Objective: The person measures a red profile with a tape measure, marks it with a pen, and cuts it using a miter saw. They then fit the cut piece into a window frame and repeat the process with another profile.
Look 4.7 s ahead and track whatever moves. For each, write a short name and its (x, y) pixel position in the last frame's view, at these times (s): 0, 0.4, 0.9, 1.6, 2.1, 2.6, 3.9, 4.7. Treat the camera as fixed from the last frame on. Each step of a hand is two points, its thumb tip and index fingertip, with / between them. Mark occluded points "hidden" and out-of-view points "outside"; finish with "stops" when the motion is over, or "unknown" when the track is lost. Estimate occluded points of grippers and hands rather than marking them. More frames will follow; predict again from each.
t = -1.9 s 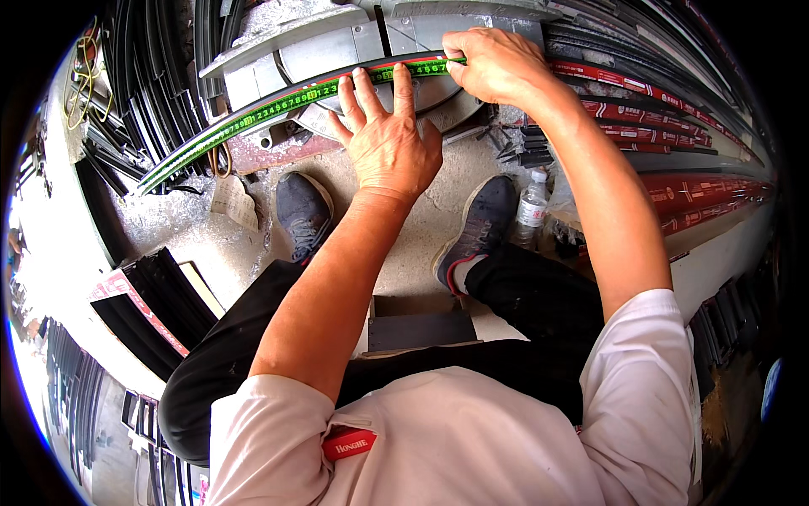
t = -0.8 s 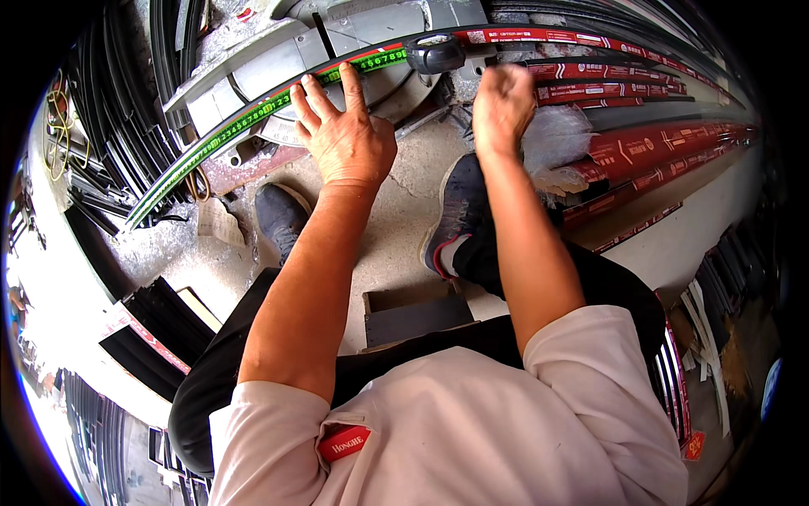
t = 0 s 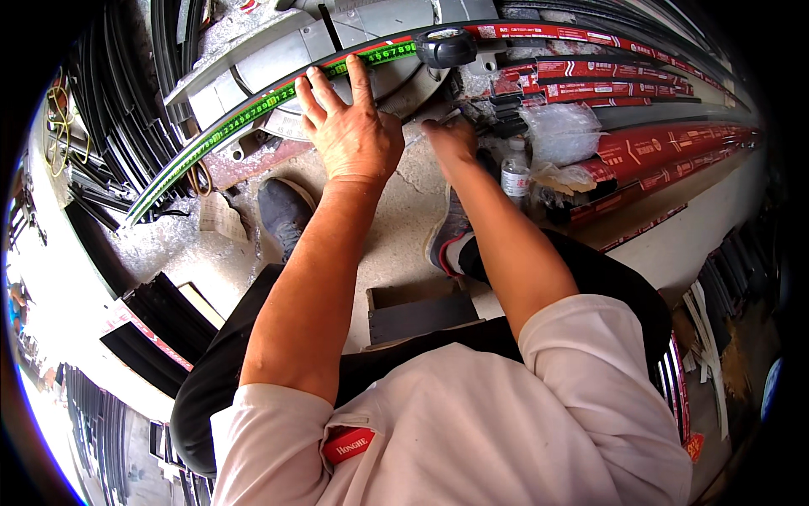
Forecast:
tape measure with green blade: (446, 48) (441, 47) (445, 50) (395, 51) (378, 56) (377, 57) hidden (376, 57)
white marker pen with blue end: hidden (464, 104) (425, 94) (398, 10) (370, 26) stops
right hand: (423, 118)/(430, 126) (456, 102)/(463, 110) (405, 99)/(406, 95) (380, 25)/(384, 19) (362, 40)/(359, 36) stops

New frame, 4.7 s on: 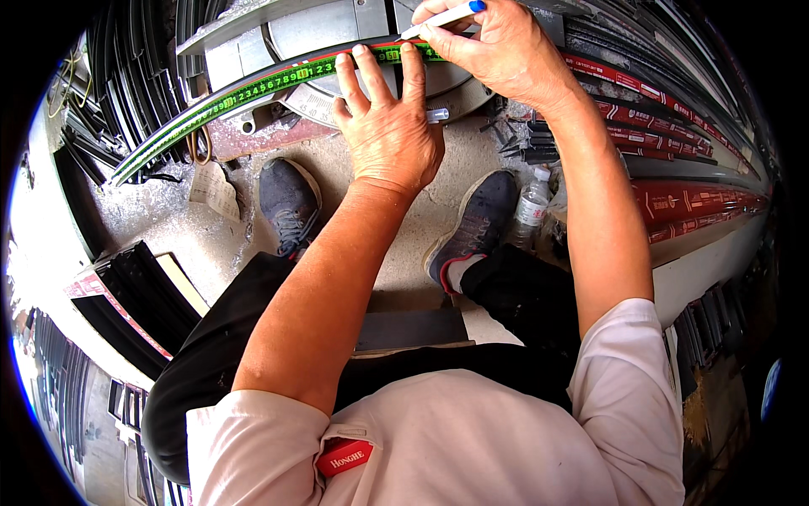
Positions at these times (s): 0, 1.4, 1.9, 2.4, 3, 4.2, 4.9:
tape measure with green blade: (432, 52) (509, 58) stops
white marker pen with blue end: (441, 20) (512, 104) (476, 105) (511, 126) (469, 139) (462, 148) (460, 140)
right hand: (432, 31)/(424, 27) (489, 107)/(490, 101) (454, 102)/(453, 106) (513, 115)/(502, 126) (454, 141)/(464, 146) (450, 139)/(440, 148) (522, 88)/(563, 82)

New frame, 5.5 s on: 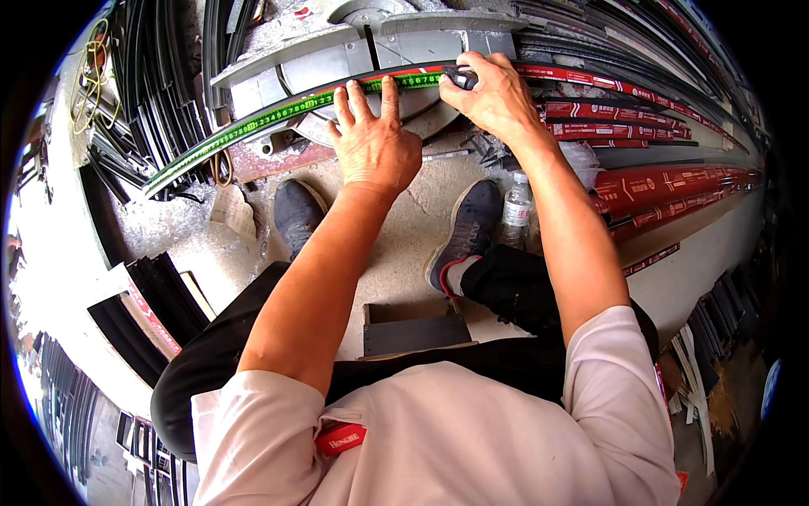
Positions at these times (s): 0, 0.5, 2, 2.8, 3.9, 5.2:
tape measure with green blade: (463, 77) (456, 138) (443, 187) stops
long red and black profile: (544, 72) (518, 70) (504, 72) (491, 49) (498, 45) (496, 45)
left hand: (405, 133)/(384, 78) (293, 106)/(269, 88) (233, 139)/(226, 129) (226, 116)/(220, 107) stops
right hand: (445, 84)/(462, 63) (443, 150)/(455, 136) (543, 71)/(539, 81) (541, 48)/(541, 54) stops

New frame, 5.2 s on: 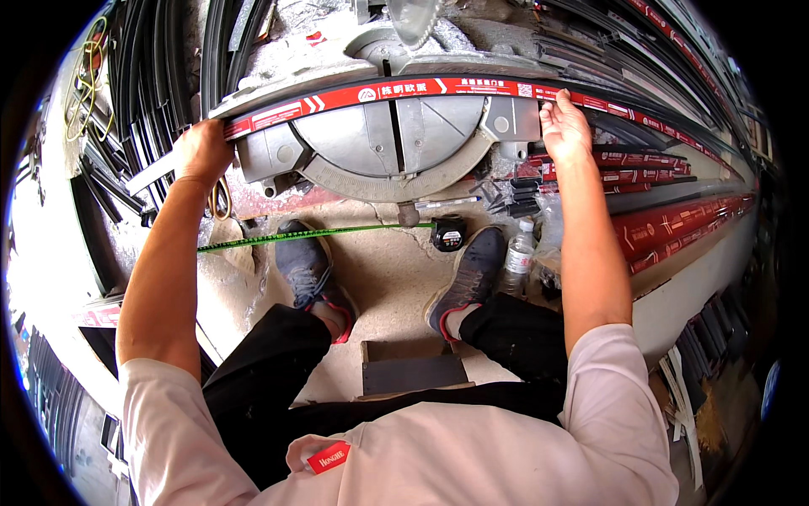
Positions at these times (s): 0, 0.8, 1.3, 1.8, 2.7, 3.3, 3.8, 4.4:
long red and black profile: (518, 90) (568, 97) (530, 95) (534, 93) (384, 88) stops
miter saw with teal handle: (398, 48) (398, 48) (398, 48) (505, 21) (491, 101) (490, 105) (492, 106) (501, 101)
right hand: (559, 86)/(558, 90) (617, 82)/(612, 83) unknown

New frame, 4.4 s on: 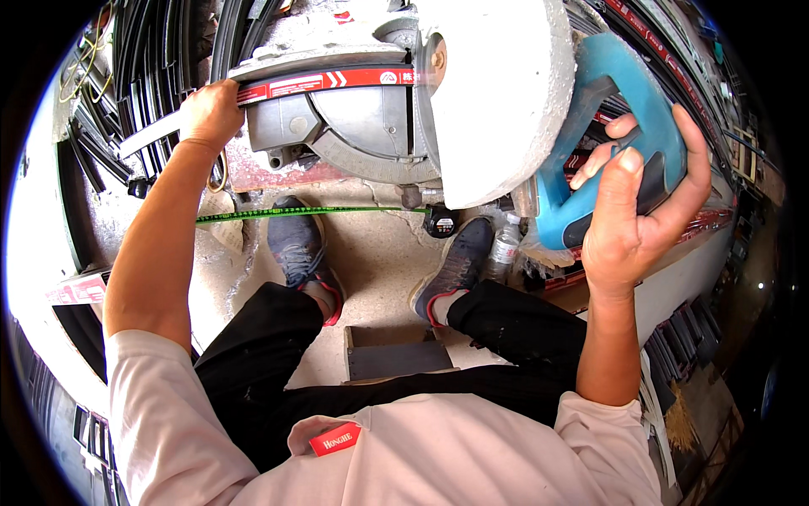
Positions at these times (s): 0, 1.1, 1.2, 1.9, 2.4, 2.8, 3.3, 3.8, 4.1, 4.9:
miter saw with teal handle: (498, 101) (491, 101) (490, 100) (489, 100) (489, 100) (488, 100) (485, 101) (485, 101) (482, 102) (474, 109)
right hand: (623, 146)/(676, 110) (606, 157)/(665, 123) unknown

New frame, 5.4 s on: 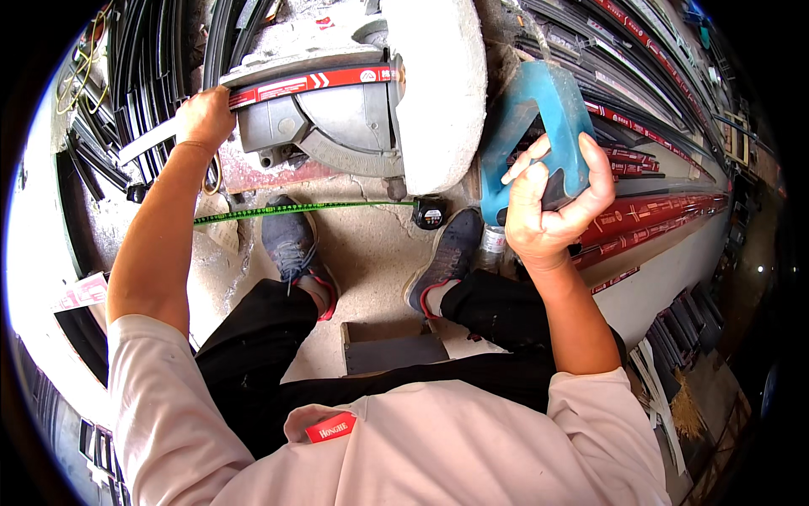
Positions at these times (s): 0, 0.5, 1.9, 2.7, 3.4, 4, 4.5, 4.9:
long red and black profile: (375, 75) (376, 73) (565, 109) stops
short red and black profile piece: hidden hidden (154, 246) (207, 384) (170, 347) (169, 315) (103, 288) (79, 305)
miter saw with teal handle: (442, 101) (438, 104) (440, 215) stops
left hand: (220, 104)/(221, 102) (220, 105)/(222, 101) (109, 276)/(104, 259) (133, 319)/(131, 303) (124, 307)/(119, 286) (151, 299)/(154, 277) (94, 324)/(103, 238) (61, 308)/(90, 283)
right hand: (526, 163)/(579, 138) (513, 174)/(566, 150) (447, 201)/(501, 43) (419, 437)/(376, 416) (346, 424)/(324, 399) (290, 359)/(307, 314) (249, 363)/(265, 344) (168, 352)/(189, 323)

